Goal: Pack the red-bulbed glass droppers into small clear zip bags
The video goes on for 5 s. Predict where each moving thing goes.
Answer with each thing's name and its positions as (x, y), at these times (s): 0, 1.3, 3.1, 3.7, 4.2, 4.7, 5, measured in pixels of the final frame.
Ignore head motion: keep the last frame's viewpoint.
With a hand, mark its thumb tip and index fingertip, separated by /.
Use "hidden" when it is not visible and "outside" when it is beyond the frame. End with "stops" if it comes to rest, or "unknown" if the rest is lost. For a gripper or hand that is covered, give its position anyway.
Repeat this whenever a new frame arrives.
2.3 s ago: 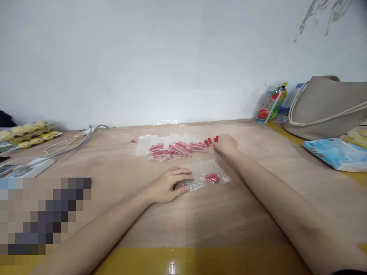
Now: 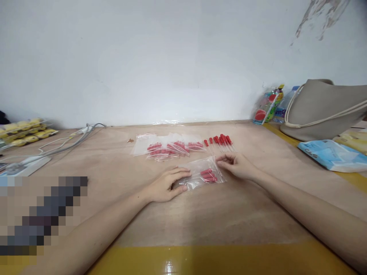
red-bulbed glass dropper: (213, 147) (223, 157) (197, 169) (197, 169) hidden hidden hidden
red-bulbed glass dropper: (209, 149) (209, 149) (212, 141) (221, 157) (199, 168) hidden hidden
right hand: (219, 163)/(217, 162) (225, 154)/(232, 151) (208, 148)/(211, 139) (223, 154)/(230, 150) (216, 169)/(215, 166) (212, 164)/(212, 168) (208, 161)/(211, 166)

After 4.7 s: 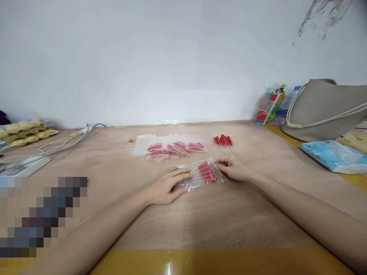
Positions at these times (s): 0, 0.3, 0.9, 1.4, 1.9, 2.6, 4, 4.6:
clear zip bag: (200, 173) (200, 173) (205, 175) (214, 135) (199, 142) stops
clear zip bag: (144, 145) (144, 145) (144, 145) (144, 144) (144, 145) (184, 152) (204, 177) (204, 177)
left hand: (187, 190)/(195, 175) (186, 190)/(195, 175) (187, 192)/(195, 175) (147, 152)/(147, 147) (144, 154)/(145, 154) (167, 163)/(171, 162) (188, 191)/(196, 178) (189, 191)/(195, 175)
right hand: (212, 165)/(213, 169) (209, 162)/(212, 167) (212, 166)/(214, 168) (225, 131)/(224, 131) (206, 154)/(209, 161) (216, 145)/(223, 154) (223, 157)/(230, 151) (228, 156)/(232, 154)

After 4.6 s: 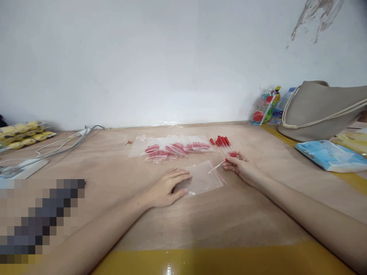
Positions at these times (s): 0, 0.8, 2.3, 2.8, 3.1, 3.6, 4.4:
red-bulbed glass dropper: (223, 162) (211, 174) (205, 183) stops
red-bulbed glass dropper: (216, 147) (216, 147) (216, 147) (216, 147) (215, 146) (233, 155) (215, 171)
right hand: (225, 157)/(230, 154) (217, 177)/(219, 175) (217, 172)/(221, 173) (218, 146)/(220, 150) (211, 142)/(214, 145) (226, 159)/(238, 141) (221, 173)/(223, 171)

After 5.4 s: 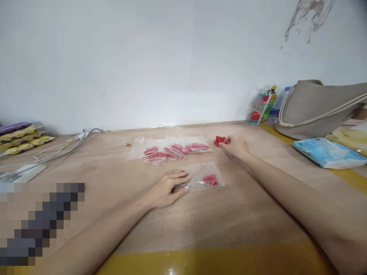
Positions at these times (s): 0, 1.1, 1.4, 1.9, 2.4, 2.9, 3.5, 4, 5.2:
red-bulbed glass dropper: (227, 144) (218, 165) (208, 170) (204, 174) (202, 176) hidden hidden hidden hidden
red-bulbed glass dropper: hidden hidden hidden hidden hidden (227, 141) (228, 155) (225, 157) (205, 175)
right hand: (221, 144)/(225, 146) (224, 158)/(227, 157) (214, 169)/(214, 169) (213, 171)/(212, 170) (226, 146)/(226, 147) (223, 143)/(225, 146) (223, 154)/(232, 142) (223, 155)/(228, 147) (213, 169)/(214, 176)

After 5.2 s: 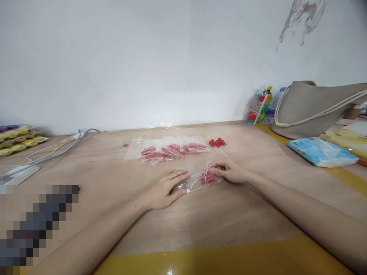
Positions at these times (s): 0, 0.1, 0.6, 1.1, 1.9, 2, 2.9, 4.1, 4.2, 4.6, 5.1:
red-bulbed glass dropper: hidden hidden hidden hidden hidden (224, 146) (227, 152) (197, 170) (196, 170) hidden hidden
right hand: (210, 169)/(211, 176) (209, 167)/(215, 177) (210, 170)/(211, 177) (210, 170)/(211, 172) (223, 148)/(225, 150) (219, 149)/(223, 153) (223, 151)/(233, 139) (216, 169)/(213, 165) (214, 170)/(211, 167) (210, 170)/(210, 167) (210, 167)/(214, 170)

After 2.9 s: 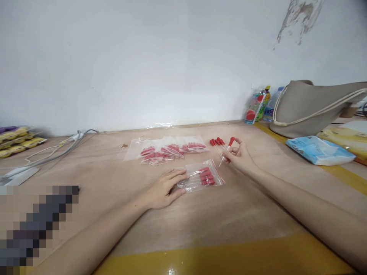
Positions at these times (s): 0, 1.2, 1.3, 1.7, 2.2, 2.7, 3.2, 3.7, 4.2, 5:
clear zip bag: (200, 175) (200, 176) (200, 176) (200, 175) (200, 175) (216, 153) (197, 144) stops
clear zip bag: (136, 149) (136, 149) (136, 149) (136, 149) (136, 149) (136, 149) (136, 148) (126, 148) (206, 180) (202, 177)
red-bulbed glass dropper: (227, 151) (196, 170) (196, 170) hidden hidden hidden hidden hidden hidden hidden
left hand: (184, 191)/(190, 177) (184, 190)/(190, 175) (184, 190)/(190, 174) (185, 191)/(190, 175) (185, 191)/(190, 175) (176, 176)/(178, 166) (135, 157)/(135, 154) (115, 150)/(116, 149) (179, 182)/(188, 181) (183, 191)/(190, 178)
right hand: (222, 150)/(233, 138) (215, 168)/(213, 165) (214, 169)/(211, 166) (210, 169)/(210, 166) (209, 167)/(214, 169) (227, 142)/(226, 144) (206, 140)/(205, 140) (222, 147)/(223, 148) (223, 147)/(226, 149) (226, 144)/(227, 139)

